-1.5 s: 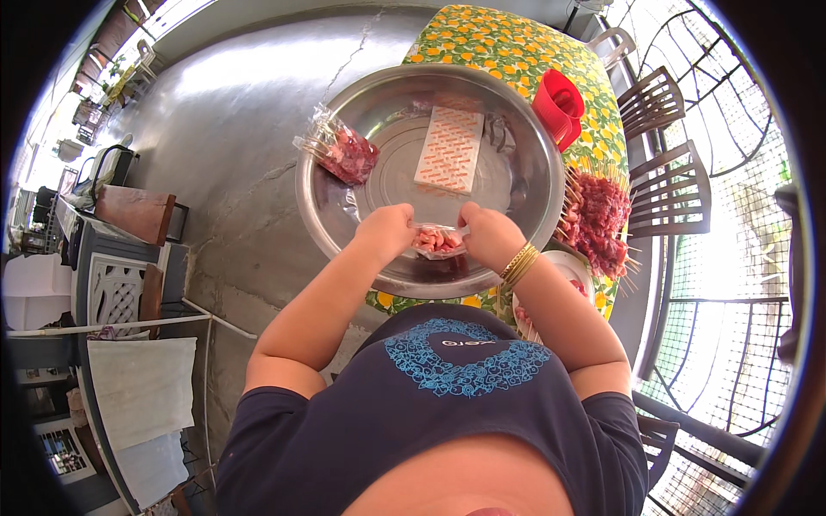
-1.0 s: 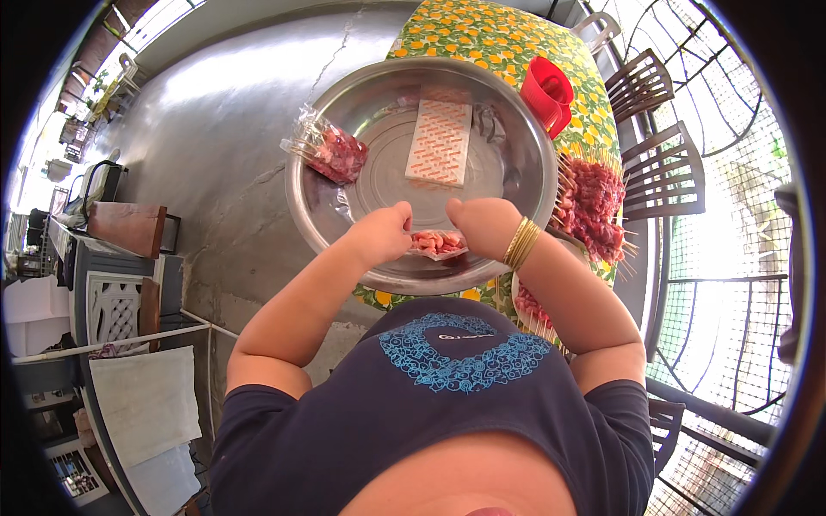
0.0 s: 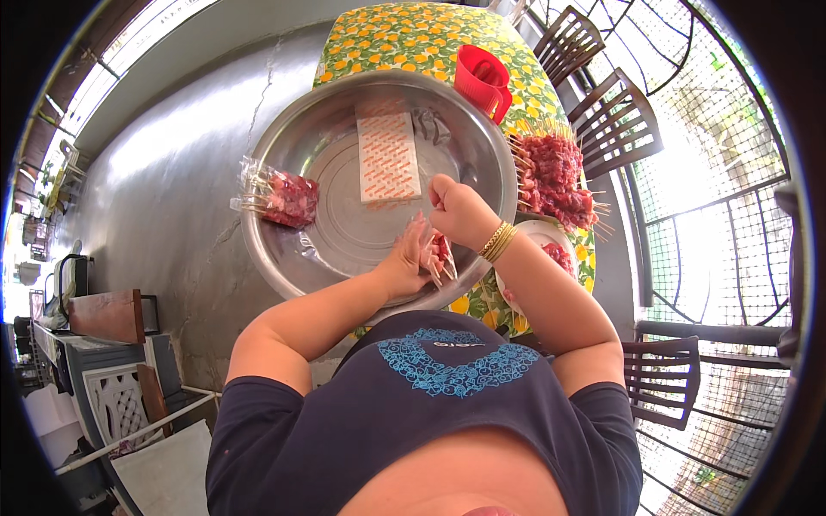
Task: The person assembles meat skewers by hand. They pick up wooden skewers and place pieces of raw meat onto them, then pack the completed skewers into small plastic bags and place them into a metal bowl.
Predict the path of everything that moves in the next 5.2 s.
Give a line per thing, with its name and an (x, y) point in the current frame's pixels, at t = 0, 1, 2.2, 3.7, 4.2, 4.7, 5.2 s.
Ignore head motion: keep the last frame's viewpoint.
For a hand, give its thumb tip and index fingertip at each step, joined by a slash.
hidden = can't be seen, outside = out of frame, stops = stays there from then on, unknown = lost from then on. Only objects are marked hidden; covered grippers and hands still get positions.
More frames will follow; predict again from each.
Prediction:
clear plastic bag of meat skewers: (436, 254) (420, 222) (404, 230) (440, 269) (443, 264) (436, 258) (415, 255)
single raw meat skewer: hidden hidden hidden (563, 276) (559, 280) (467, 284) (422, 250)
left hand: (442, 277)/(435, 219) (402, 199)/(408, 180) (379, 217)/(390, 204) (423, 280)/(419, 279) (427, 268)/(424, 266) (429, 266)/(428, 262) (442, 282)/(439, 281)
right hand: (438, 213)/(439, 200) (442, 190)/(432, 183) (433, 206)/(431, 204) (547, 301)/(554, 302) (544, 314)/(548, 314) (508, 308)/(506, 307) (451, 266)/(455, 264)

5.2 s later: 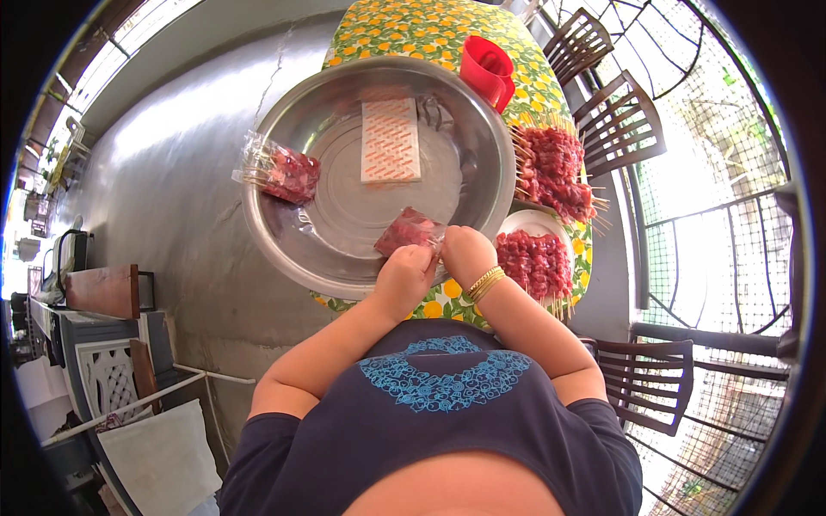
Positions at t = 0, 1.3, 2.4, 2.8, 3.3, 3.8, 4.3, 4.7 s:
clear plastic bag of meat skewers: (410, 233) (394, 220) (384, 215) (375, 204) (306, 130) stops
left hand: (435, 261)/(432, 260) (372, 229)/(364, 196) (376, 219)/(369, 194) (366, 185)/(359, 186) (291, 112)/(290, 112) (270, 115)/(268, 117) (273, 111)/(268, 113) (262, 103)/(258, 108)
right hand: (446, 247)/(450, 246) (419, 237)/(400, 196) (387, 207)/(386, 203) (387, 178)/(388, 170) (434, 232)/(437, 224) (437, 236)/(439, 237) stops

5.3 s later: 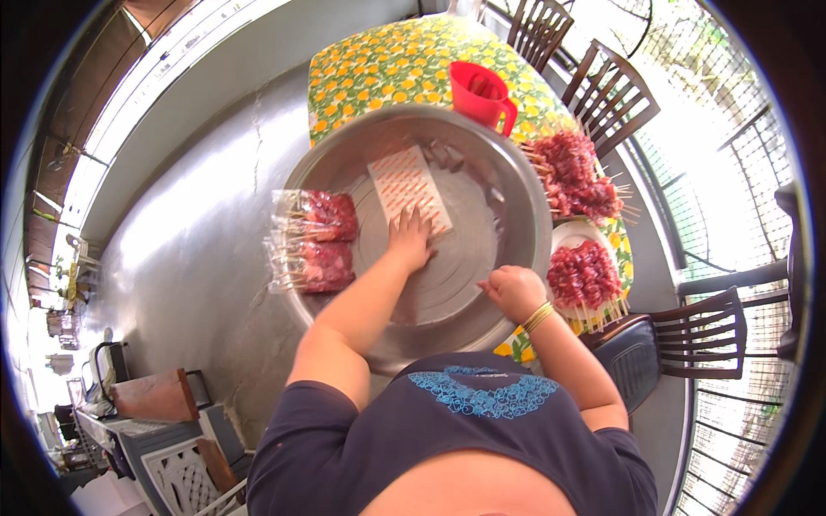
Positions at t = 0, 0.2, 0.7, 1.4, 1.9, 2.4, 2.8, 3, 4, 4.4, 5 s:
white and orange pack of plastic bags: (408, 191) (417, 207) (437, 262) (440, 261) (434, 260) (402, 208) stops
clear plastic bag: hidden hidden hidden hidden hidden (472, 143) (469, 207) (477, 245) (485, 237) (478, 239) (488, 248)
left hand: (426, 238)/(424, 218) (432, 256)/(435, 239) (435, 303)/(434, 270) (433, 314)/(439, 272) unknown
right hand: (481, 285)/(499, 290) (486, 282)/(498, 283) (477, 225)/(486, 215) (479, 232)/(471, 228) (465, 218)/(470, 215) (515, 124)/(506, 116) (527, 179)/(522, 175) (506, 213)/(509, 191) (513, 232)/(529, 202) (506, 231)/(504, 234) (504, 211)/(498, 227)

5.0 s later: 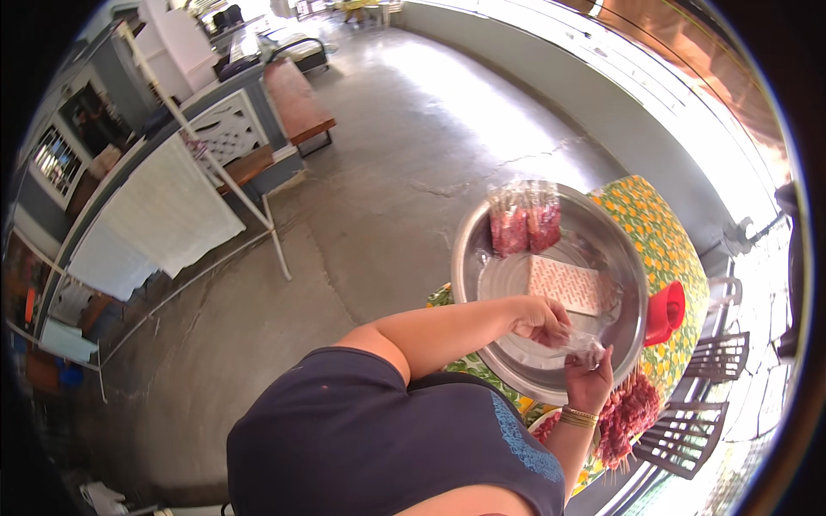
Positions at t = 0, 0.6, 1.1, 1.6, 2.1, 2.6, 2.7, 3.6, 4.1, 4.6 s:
clear plastic bag: (578, 347) (553, 335) (579, 331) (583, 340) (565, 340) (560, 328) (561, 325) (548, 345) (566, 354) (563, 349)
left hand: (565, 332)/(565, 325) (542, 328)/(543, 310) (540, 342)/(549, 339) (555, 324)/(573, 318) (544, 362)/(568, 366) (534, 357)/(541, 357) (534, 359)/(540, 360) (526, 334)/(550, 334) (541, 344)/(565, 347) (536, 338)/(560, 340)
right hand: (608, 348)/(597, 347) (598, 334)/(593, 333) (598, 352)/(612, 348) (555, 355)/(562, 348) (531, 353)/(536, 341) (531, 349)/(536, 336) (536, 344)/(541, 332) (557, 488)/(550, 490) (523, 490)/(521, 494) (526, 482)/(524, 484)

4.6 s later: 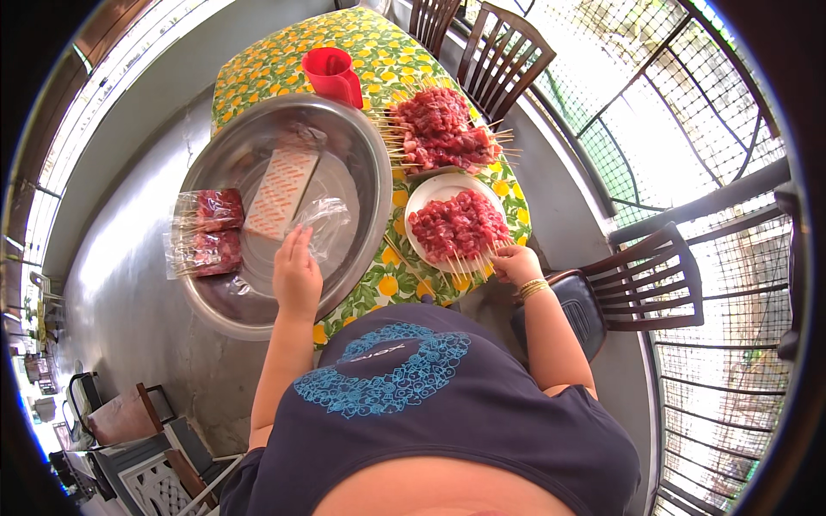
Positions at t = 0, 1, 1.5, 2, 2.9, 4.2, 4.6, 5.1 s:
clear plastic bag: (323, 224) (298, 209) (278, 201) (293, 215) (301, 215) stops
bunch of raw meat skewers: (488, 221) (390, 225) (311, 209) (308, 211) stops
left hand: (306, 256)/(310, 229) (290, 233)/(294, 209) (285, 237)/(290, 213) (298, 242)/(303, 231) (302, 245)/(310, 231) (302, 245)/(308, 234) (299, 243)/(306, 228) (299, 239)/(305, 227)
right hand: (491, 258)/(494, 258) (437, 270)/(427, 260) (331, 230)/(335, 230) (332, 220)/(343, 217) (340, 189)/(341, 185) (481, 266)/(489, 270) (488, 265)/(490, 264) (493, 267)/(489, 264)

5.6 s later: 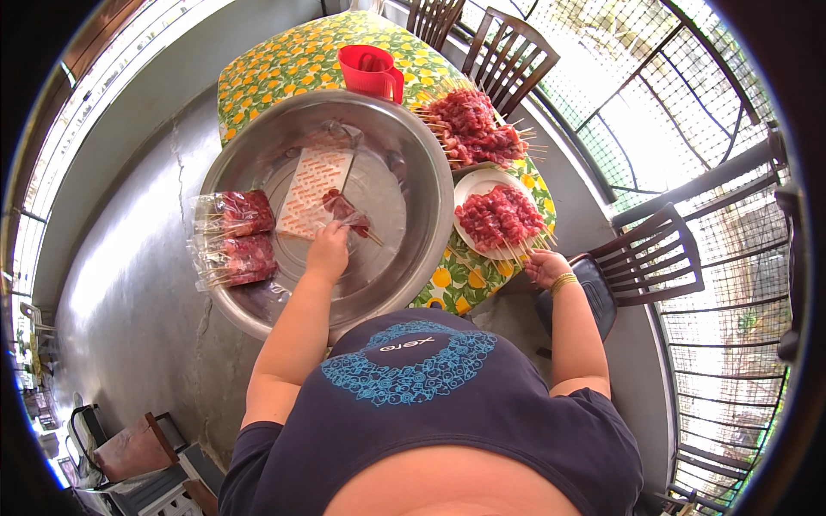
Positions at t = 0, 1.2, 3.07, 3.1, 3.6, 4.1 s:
clear plastic bag: (343, 213) (341, 216) (325, 214) (324, 213) stops
bunch of raw meat skewers: (511, 215) (504, 218) (357, 229) (355, 227) (318, 210) (320, 210)
left hand: (341, 242)/(346, 227) (337, 231)/(344, 219) (332, 218)/(344, 205) (332, 218)/(344, 205) (331, 240)/(334, 228) (327, 245)/(332, 231)
right hand: (530, 253)/(527, 250) (513, 256)/(515, 259) (381, 249)/(382, 250) (375, 247)/(377, 248) (343, 243)/(350, 244) (379, 183)/(375, 186)

